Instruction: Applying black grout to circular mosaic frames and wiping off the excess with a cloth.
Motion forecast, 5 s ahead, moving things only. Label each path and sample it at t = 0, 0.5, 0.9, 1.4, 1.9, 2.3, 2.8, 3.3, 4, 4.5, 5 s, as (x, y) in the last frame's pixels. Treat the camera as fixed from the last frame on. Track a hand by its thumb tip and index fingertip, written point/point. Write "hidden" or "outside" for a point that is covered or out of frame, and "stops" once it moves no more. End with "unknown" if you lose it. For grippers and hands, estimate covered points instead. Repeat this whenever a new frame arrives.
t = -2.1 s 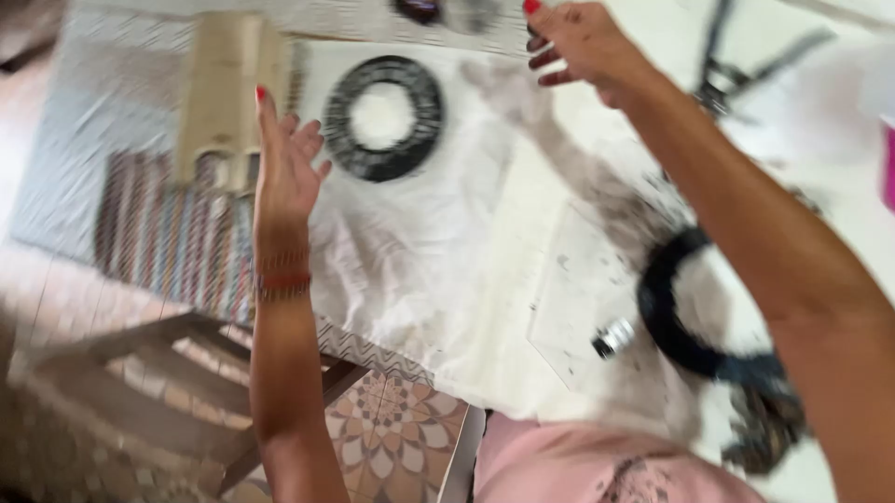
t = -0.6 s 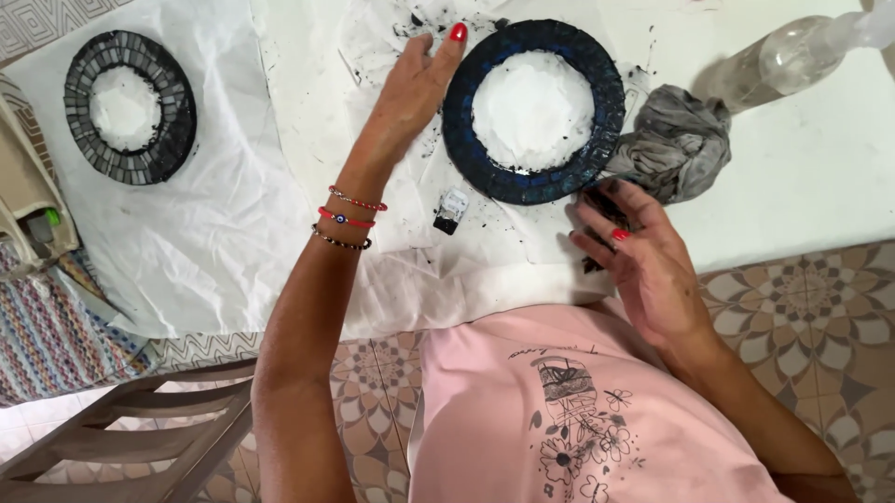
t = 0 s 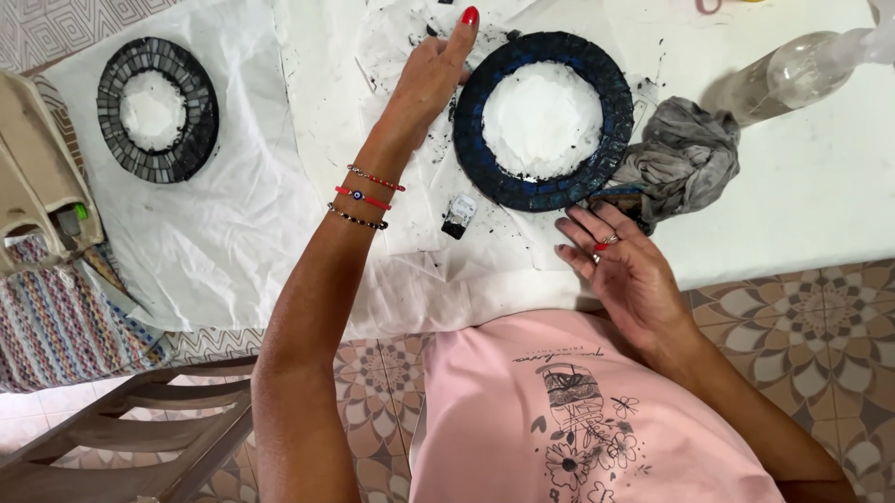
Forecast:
dark blue mosaic ring frame: (543, 122) (547, 118) (535, 124) (527, 149) (423, 174) (232, 236) (204, 244) (218, 245) stops
left hand: (469, 20)/(465, 55) (463, 7)/(505, 60) (395, 48)/(496, 63) (342, 117)/(476, 89) (201, 227)/(321, 147) (105, 363)/(163, 254) (95, 371)/(145, 299) (196, 221)/(180, 191) outside outside outside
right hand: (598, 255)/(596, 212) (606, 246)/(594, 207) (604, 241)/(592, 205) (600, 254)/(599, 219) (566, 245)/(541, 194) (304, 170)/(303, 171) (234, 160)/(253, 154) outside outside outside outside

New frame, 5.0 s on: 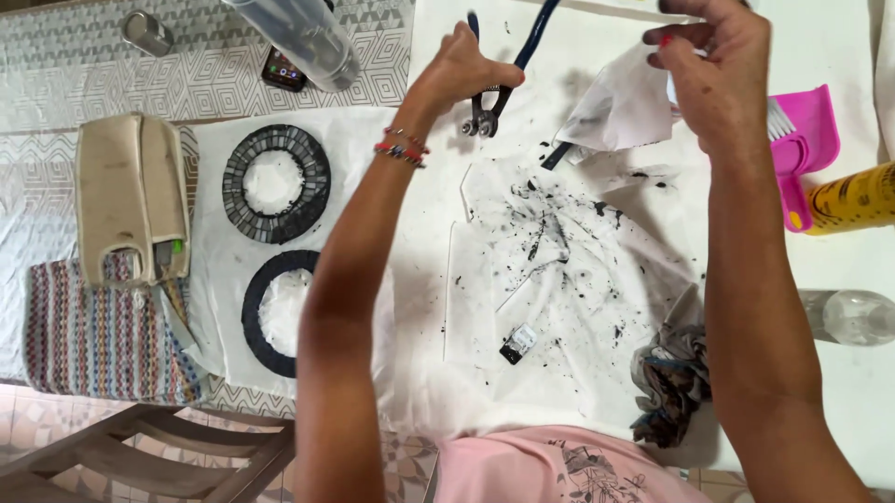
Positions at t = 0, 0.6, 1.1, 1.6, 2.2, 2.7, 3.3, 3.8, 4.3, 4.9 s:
white paper towel: (622, 101) (616, 105) (616, 105) (616, 105) (616, 105) (616, 105) (616, 105) (623, 101) (540, 92) (561, 276)
grout-covered spoon: (557, 155) (557, 155) (557, 155) (557, 155) (557, 155) (557, 155) (557, 155) (557, 155) (557, 155) (564, 134)
crumpled gray rag: (671, 380) (671, 380) (671, 380) (671, 380) (671, 380) (671, 380) (671, 380) (671, 380) (671, 380) (713, 381)
left hand: (524, 83)/(463, 33) (350, 23)/(348, 34) unknown
right hand: (674, 44)/(658, 3) (579, 175)/(611, 65) (542, 284)/(520, 233) (553, 280)/(536, 242) (550, 292)/(529, 256) (560, 291)/(548, 257) (641, 280)/(640, 242) (669, 391)/(679, 356) (651, 360)/(652, 333) (679, 375)/(711, 344)

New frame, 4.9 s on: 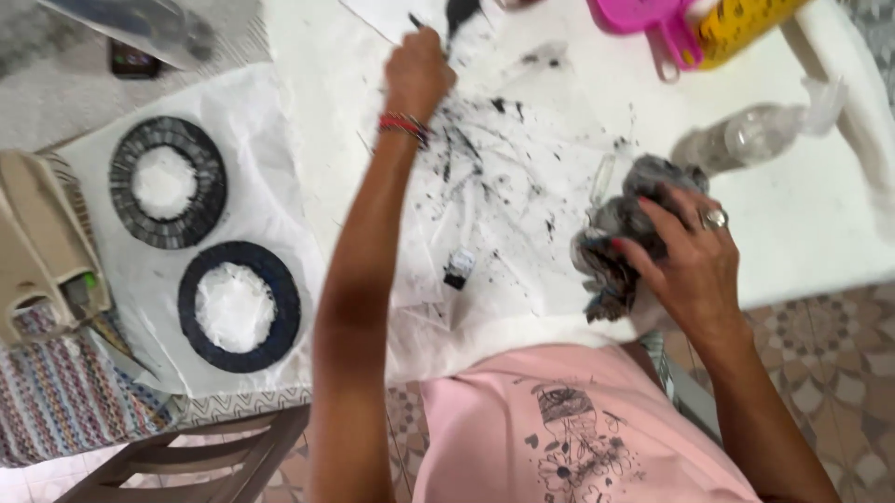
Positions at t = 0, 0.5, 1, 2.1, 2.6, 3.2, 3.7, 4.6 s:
grout-covered spoon: (452, 34) hidden hidden (463, 229) (462, 253) (475, 259) (459, 254) (431, 257)
crumpled gray rag: (638, 231) (683, 217) (773, 204) (751, 215) stops
thin metal scraper blade: (601, 179) (601, 179) (601, 179) (591, 191) (548, 214) (498, 258) (536, 196) (546, 205)
left hand: (428, 69)/(428, 57) (396, 76)/(394, 85) (385, 72)/(388, 76) (433, 255)/(445, 235) (457, 286)/(460, 259) (479, 294)/(477, 267) (464, 290)/(465, 263) (442, 283)/(463, 274)
right hand: (619, 242)/(639, 201) (730, 231)/(755, 228) (735, 211)/(758, 206) (610, 221)/(604, 199) (581, 239)/(563, 217) (522, 279)/(510, 268) (559, 211)/(551, 186) (566, 231)/(555, 200)

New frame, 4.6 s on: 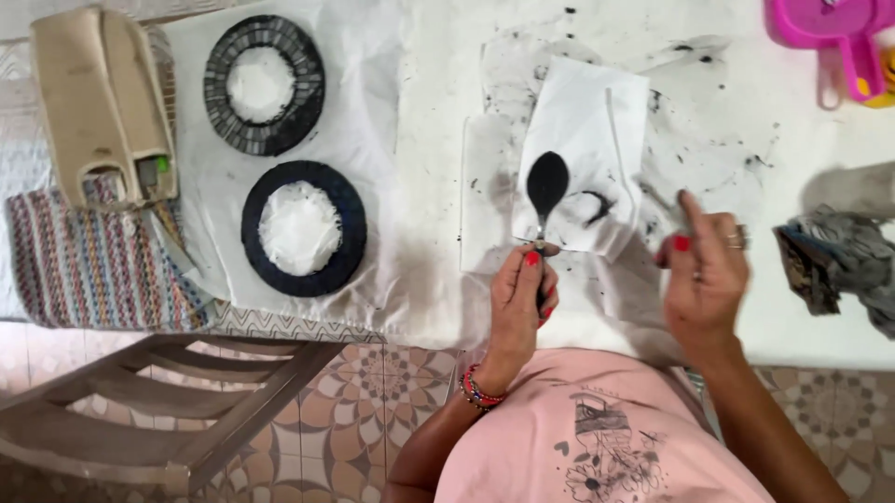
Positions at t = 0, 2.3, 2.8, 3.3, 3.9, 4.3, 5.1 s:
grout-covered spoon: (541, 226) (560, 120) (503, 196) (470, 222) (533, 182) (573, 158) (586, 152)
thin metal scraper blade: (666, 207) hidden hidden hidden hidden (617, 180) (607, 177)
cup of black grout: hidden hidden hidden (642, 25) (604, 106) stops
left hand: (534, 257)/(557, 254) (562, 168)/(574, 155) (499, 233)/(513, 220) (468, 261)/(488, 241) (529, 236)/(542, 199) (562, 205)/(572, 174) (579, 214)/(576, 173)

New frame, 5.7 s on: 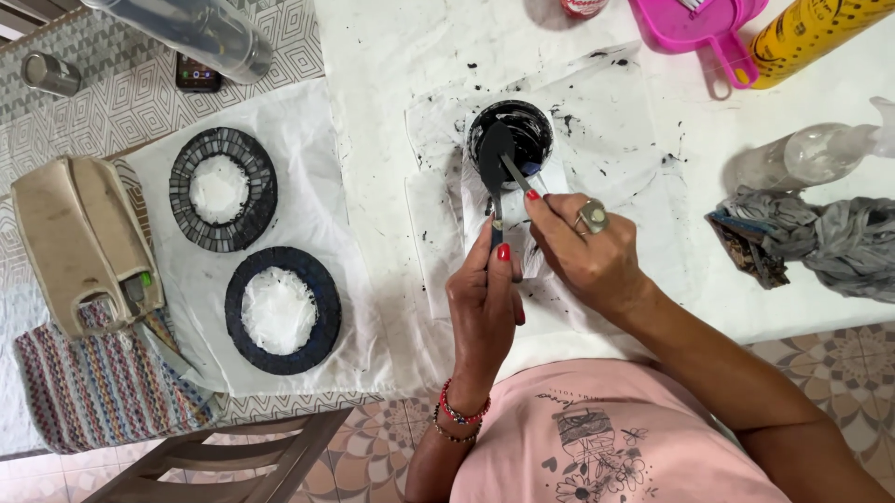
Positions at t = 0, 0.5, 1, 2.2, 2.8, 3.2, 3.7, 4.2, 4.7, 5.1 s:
thin metal scraper blade: (522, 182) (514, 194) (513, 187) (510, 202) (507, 210) (504, 212) (514, 174) (524, 166) (518, 173) (535, 175)
right hand: (536, 216)/(529, 210) (530, 217)/(524, 213) (524, 217)/(516, 214) (527, 225)/(519, 221) (520, 232)/(514, 228) (519, 229)/(509, 220) (526, 203)/(514, 194) (536, 190)/(524, 185) (534, 198)/(522, 182) (543, 186)/(532, 175)

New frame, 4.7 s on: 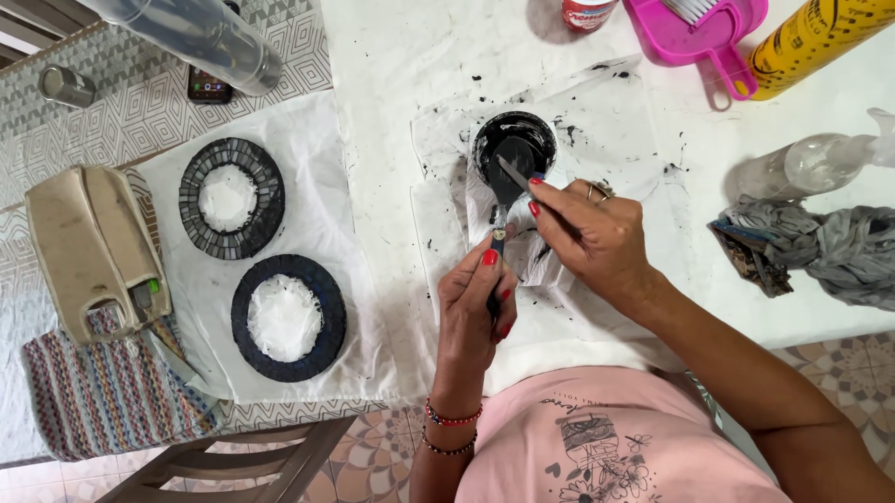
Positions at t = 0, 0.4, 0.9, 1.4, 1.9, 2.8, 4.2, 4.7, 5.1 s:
grout-covered spoon: (502, 215) (499, 217) (497, 205) (496, 201) (495, 196) (502, 186) (491, 209) (487, 210) (494, 211)
thin metal scraper blade: (523, 182) (540, 184) (544, 180) (555, 153) (551, 166) (542, 176) (530, 196) (536, 165) (536, 157)
left hand: (493, 257)/(510, 230) (489, 254)/(508, 227) (489, 250)/(502, 224) (491, 247)/(495, 219) (494, 239)/(497, 211) (497, 229)/(506, 201) (484, 251)/(479, 222) stops
right hand: (538, 207)/(527, 191) (547, 195)/(536, 184) (546, 196)/(538, 181) (567, 172)/(554, 157) (559, 179)/(550, 164) (548, 191)/(546, 169) (556, 205)/(538, 206) (566, 181)/(548, 179) (560, 167)/(541, 167)

